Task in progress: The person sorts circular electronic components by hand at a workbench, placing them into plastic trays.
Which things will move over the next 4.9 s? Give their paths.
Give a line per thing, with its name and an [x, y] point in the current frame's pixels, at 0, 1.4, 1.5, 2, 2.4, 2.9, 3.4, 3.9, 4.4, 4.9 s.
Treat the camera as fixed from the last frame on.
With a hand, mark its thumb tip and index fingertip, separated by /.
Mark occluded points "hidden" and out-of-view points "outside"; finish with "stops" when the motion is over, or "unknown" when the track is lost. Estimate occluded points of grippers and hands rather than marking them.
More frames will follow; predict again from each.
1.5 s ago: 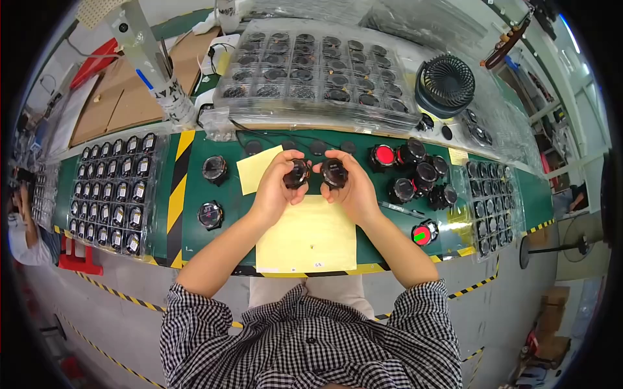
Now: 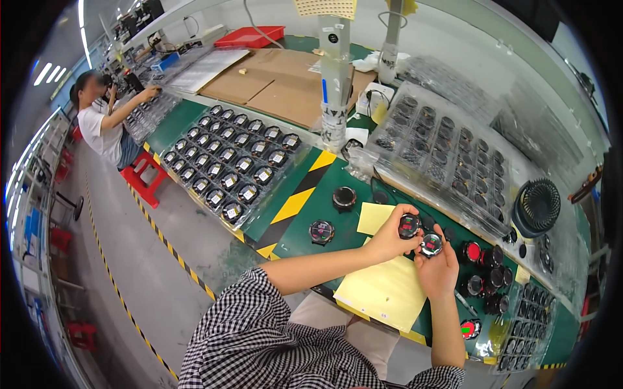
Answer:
round black smartwatch body: [431, 245] [440, 235] [440, 235] stops
left hand: [420, 240]/[416, 213] [420, 234]/[417, 206] [419, 233]/[417, 206] [418, 236]/[418, 208] [418, 235]/[418, 208] [417, 237]/[417, 208] [415, 227]/[419, 210] [414, 231]/[418, 208] [413, 233]/[419, 209] [410, 227]/[420, 209]

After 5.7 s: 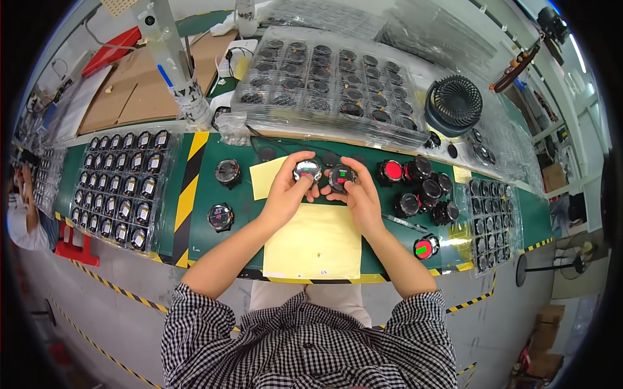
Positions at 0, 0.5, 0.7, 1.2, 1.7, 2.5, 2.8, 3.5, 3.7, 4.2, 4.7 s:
round black smartwatch body: [308, 172] [309, 180] [315, 183] [322, 183] [296, 163] [296, 162] [312, 181] [314, 185] stops
round black smartwatch body: [342, 179] [336, 178] [333, 180] [338, 177] [343, 166] [337, 173] [338, 170] [332, 182] [332, 179] [335, 188] [335, 187]
left hand: [309, 177]/[312, 154] [329, 195]/[316, 163] [332, 198]/[323, 169] [334, 197]/[326, 167] [312, 170]/[298, 146] [313, 168]/[298, 146] [328, 190]/[319, 164] [332, 199]/[321, 171] [331, 198]/[321, 168] [334, 206]/[326, 175] [335, 203]/[326, 171]
right hand: [348, 184]/[341, 159] [348, 180]/[341, 158] [347, 179]/[335, 160] [349, 174]/[331, 162] [335, 182]/[353, 145] [334, 183]/[347, 152] [356, 167]/[341, 155] [355, 168]/[321, 170] [351, 173]/[337, 165] [350, 176]/[343, 169] [346, 178]/[345, 166]

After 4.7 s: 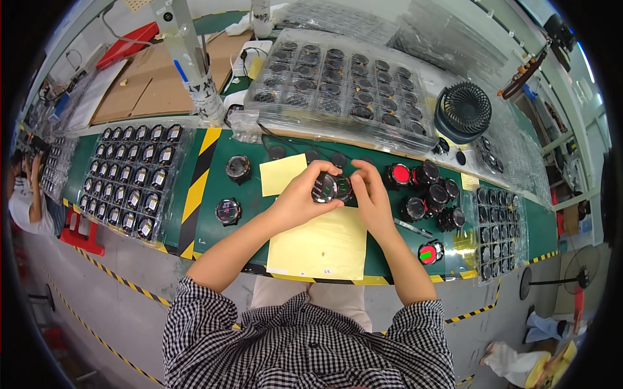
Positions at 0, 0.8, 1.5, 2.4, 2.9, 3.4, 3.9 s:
round black smartwatch body: [324, 188] [337, 200] [347, 194] [341, 189] [312, 177] [304, 179] [299, 182]
round black smartwatch body: [342, 189] hidden hidden [357, 187] [351, 187] [342, 190] [335, 188]
left hand: [341, 205]/[334, 172] [351, 213]/[345, 185] [360, 210]/[349, 185] [351, 205]/[346, 177] [328, 180]/[320, 168] [316, 185]/[314, 174] [309, 189]/[309, 177]
right hand: [353, 180]/[353, 169] [355, 189]/[352, 180] [355, 187]/[356, 172] [364, 175]/[342, 171] [368, 177]/[343, 170] [357, 180]/[334, 172] [349, 179]/[326, 173]

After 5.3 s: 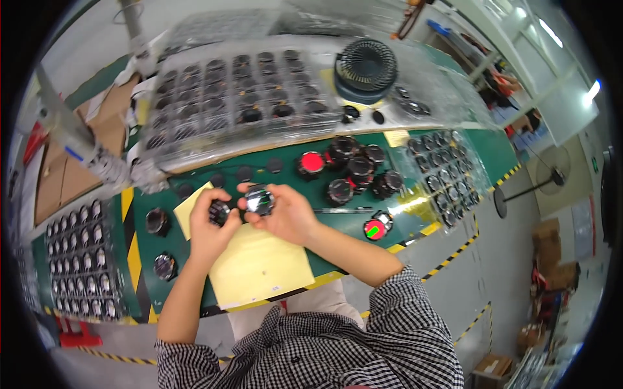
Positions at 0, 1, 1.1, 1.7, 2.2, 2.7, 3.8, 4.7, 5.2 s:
round black smartwatch body: [219, 212] [220, 211] [220, 208] [219, 202] [213, 206] [213, 201] [238, 209] [406, 219] [475, 177]
round black smartwatch body: [259, 200] [259, 200] [260, 199] [264, 190] [257, 192] [254, 185] [252, 193] [411, 218] [476, 175]
left hand: [234, 212]/[224, 200] [236, 211]/[224, 200] [237, 207]/[226, 197] [213, 202]/[217, 182] [220, 198]/[216, 193] [225, 200]/[217, 185] [224, 190]/[245, 191] [242, 212]/[252, 200] [230, 208]/[249, 204]
right hand: [272, 184]/[241, 188] [269, 185]/[242, 187] [271, 182]/[243, 186] [274, 179]/[255, 172] [271, 178]/[248, 174] [269, 179]/[248, 171] [245, 210]/[243, 171] [399, 234]/[405, 203] [469, 175]/[480, 170]

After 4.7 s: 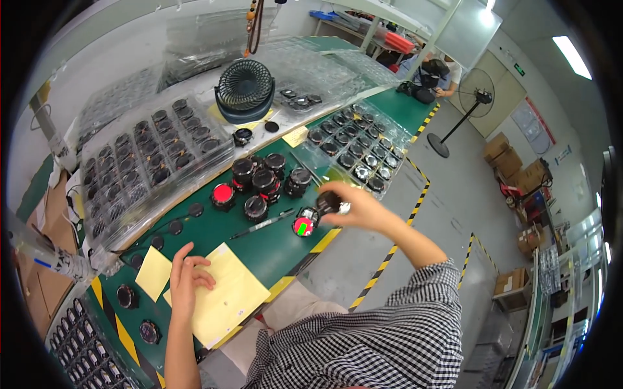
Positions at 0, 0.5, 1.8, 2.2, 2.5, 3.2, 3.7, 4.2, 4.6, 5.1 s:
round black smartwatch body: [328, 204] [395, 136] hidden hidden hidden hidden hidden hidden hidden hidden
round black smartwatch body: [332, 201] [396, 133] hidden hidden hidden hidden hidden hidden hidden hidden
round black smartwatch body: [255, 207] [255, 207] [255, 210] [250, 209] [223, 233] [191, 227] [193, 230] [192, 234] [191, 236] [196, 241]
left hand: [186, 258]/[192, 245] [175, 259]/[190, 249] [189, 257]/[198, 245] [188, 256]/[196, 247] [184, 253]/[201, 243] [171, 252]/[179, 248] [168, 250]/[164, 238] [162, 255]/[166, 240] [157, 255]/[166, 242] [171, 253]/[172, 249]
right hand: [327, 220]/[321, 191] [388, 137]/[398, 127] [268, 216]/[246, 204] [265, 216]/[246, 209] [234, 248]/[211, 232] [186, 217]/[174, 216] [192, 225]/[182, 216] [194, 223]/[180, 222] [195, 226]/[178, 224] [186, 234]/[184, 234]

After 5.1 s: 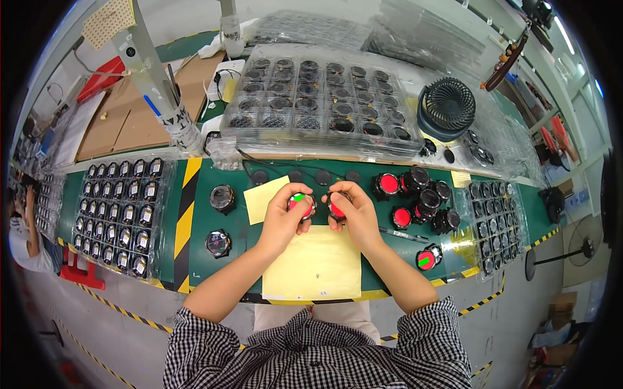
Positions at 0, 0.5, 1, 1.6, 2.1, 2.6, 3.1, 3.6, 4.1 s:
round black smartwatch body: [338, 205] [336, 200] [339, 203] [337, 196] [335, 198] [333, 198] [343, 192] stops
round black smartwatch body: [301, 204] [302, 201] [305, 202] [304, 197] [303, 200] [301, 198] [305, 192] stops
left hand: [306, 197]/[308, 194] [306, 201]/[308, 186] [293, 192]/[309, 185] [297, 198]/[306, 180] [307, 204]/[306, 183] [306, 199]/[304, 181] [312, 204]/[309, 175] [306, 200]/[308, 181] [306, 203]/[305, 175]
right hand: [336, 193]/[331, 191] [336, 198]/[331, 184] [344, 190]/[332, 187] [344, 197]/[334, 177] [330, 204]/[330, 180] [342, 199]/[331, 178] [329, 206]/[345, 177] [332, 201]/[340, 181] [332, 202]/[344, 173]

